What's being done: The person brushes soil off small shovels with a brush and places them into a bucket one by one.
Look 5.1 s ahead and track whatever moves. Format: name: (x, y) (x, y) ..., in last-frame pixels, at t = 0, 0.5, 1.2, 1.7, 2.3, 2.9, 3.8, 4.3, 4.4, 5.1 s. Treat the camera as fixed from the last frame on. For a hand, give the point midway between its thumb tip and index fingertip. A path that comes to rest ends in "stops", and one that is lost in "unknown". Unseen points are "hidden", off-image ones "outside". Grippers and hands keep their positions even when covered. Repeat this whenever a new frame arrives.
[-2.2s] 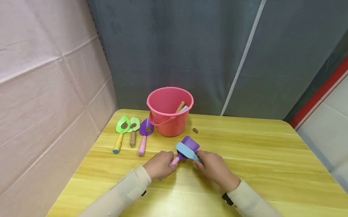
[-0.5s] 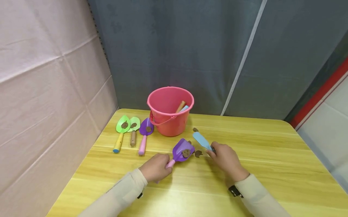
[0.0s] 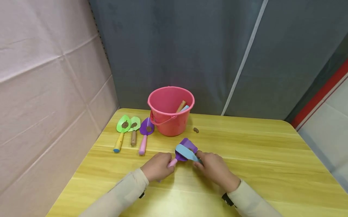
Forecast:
purple square shovel with pink handle: (182, 156) (180, 154) (181, 151) (180, 155) (179, 151) (182, 153) (180, 153) (181, 151) (179, 148) (179, 148)
light blue brush: (188, 154) (199, 145) (187, 154) (198, 147) (205, 142) (187, 150) (200, 145) (205, 140) stops
left hand: (171, 169) (170, 169) (170, 167) (170, 169) (168, 166) (172, 167) (169, 168) (168, 161) stops
right hand: (196, 164) (206, 156) (195, 165) (205, 158) (211, 152) (196, 162) (207, 154) (211, 151) stops

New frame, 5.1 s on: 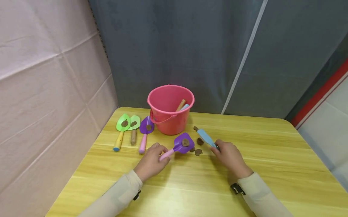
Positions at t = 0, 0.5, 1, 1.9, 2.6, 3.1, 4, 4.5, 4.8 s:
light blue brush: (207, 139) (205, 138) (192, 145) (190, 148) (194, 145) (201, 140) (188, 149) (200, 142) (194, 143)
left hand: (169, 158) (170, 163) (172, 165) stops
right hand: (213, 150) (211, 149) (200, 156) (198, 159) (202, 156) (209, 152) (196, 159) (207, 152) (202, 154)

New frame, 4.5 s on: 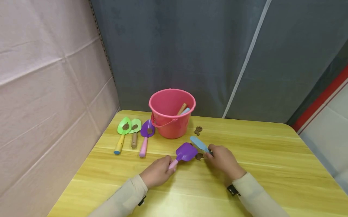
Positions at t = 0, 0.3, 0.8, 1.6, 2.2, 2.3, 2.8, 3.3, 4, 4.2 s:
purple square shovel with pink handle: (183, 155) (182, 155) (181, 156) (184, 156) (183, 156) (183, 155) (184, 153) (180, 157) (180, 151) (183, 140)
light blue brush: (201, 145) (195, 147) (193, 148) (187, 155) (201, 145) (204, 144) (185, 156) (194, 150) (203, 144) (205, 146)
left hand: (174, 171) (174, 171) (174, 171) (175, 172) (174, 172) (173, 172) (173, 171) (171, 173) (171, 168) (171, 155)
right hand: (208, 156) (203, 158) (200, 159) (197, 167) (208, 156) (210, 155) (195, 168) (202, 162) (210, 156) (212, 156)

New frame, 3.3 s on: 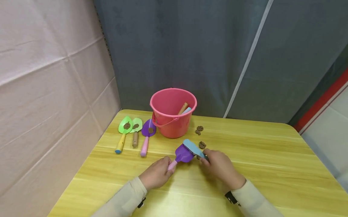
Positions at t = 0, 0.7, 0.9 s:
purple square shovel with pink handle: (181, 156) (181, 150) (183, 139)
light blue brush: (195, 149) (204, 144) (206, 145)
left hand: (172, 172) (172, 167) (171, 154)
right hand: (203, 161) (211, 155) (213, 155)

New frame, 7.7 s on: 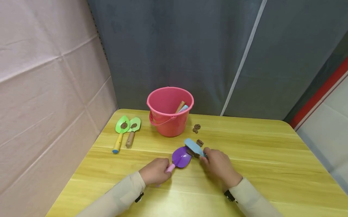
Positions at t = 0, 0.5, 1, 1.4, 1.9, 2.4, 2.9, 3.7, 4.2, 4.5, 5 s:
light blue brush: (196, 148) (200, 143) (185, 154) (195, 146) (185, 151) (190, 147) (190, 146) (202, 140) (184, 157) (190, 149) (201, 138)
purple pointed trowel with pink handle: (177, 162) (177, 159) (181, 155) (179, 159) stops
right hand: (202, 159) (207, 154) (193, 165) (203, 157) (193, 163) (197, 156) (198, 157) (208, 151) (192, 166) (197, 160) (206, 150)

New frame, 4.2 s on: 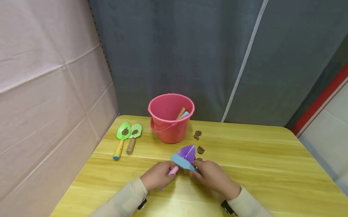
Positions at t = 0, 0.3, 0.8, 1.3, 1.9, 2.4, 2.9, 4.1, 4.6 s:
light blue brush: (185, 163) (191, 155) (202, 144) (207, 146) (205, 146) (195, 149) (185, 159) (189, 156) (200, 149)
left hand: (174, 178) (174, 179) (172, 178) (170, 170) (170, 169) (173, 171) (174, 175) (173, 178) (172, 180)
right hand: (193, 173) (198, 166) (207, 156) (213, 157) (211, 157) (201, 161) (193, 171) (198, 167) (208, 160)

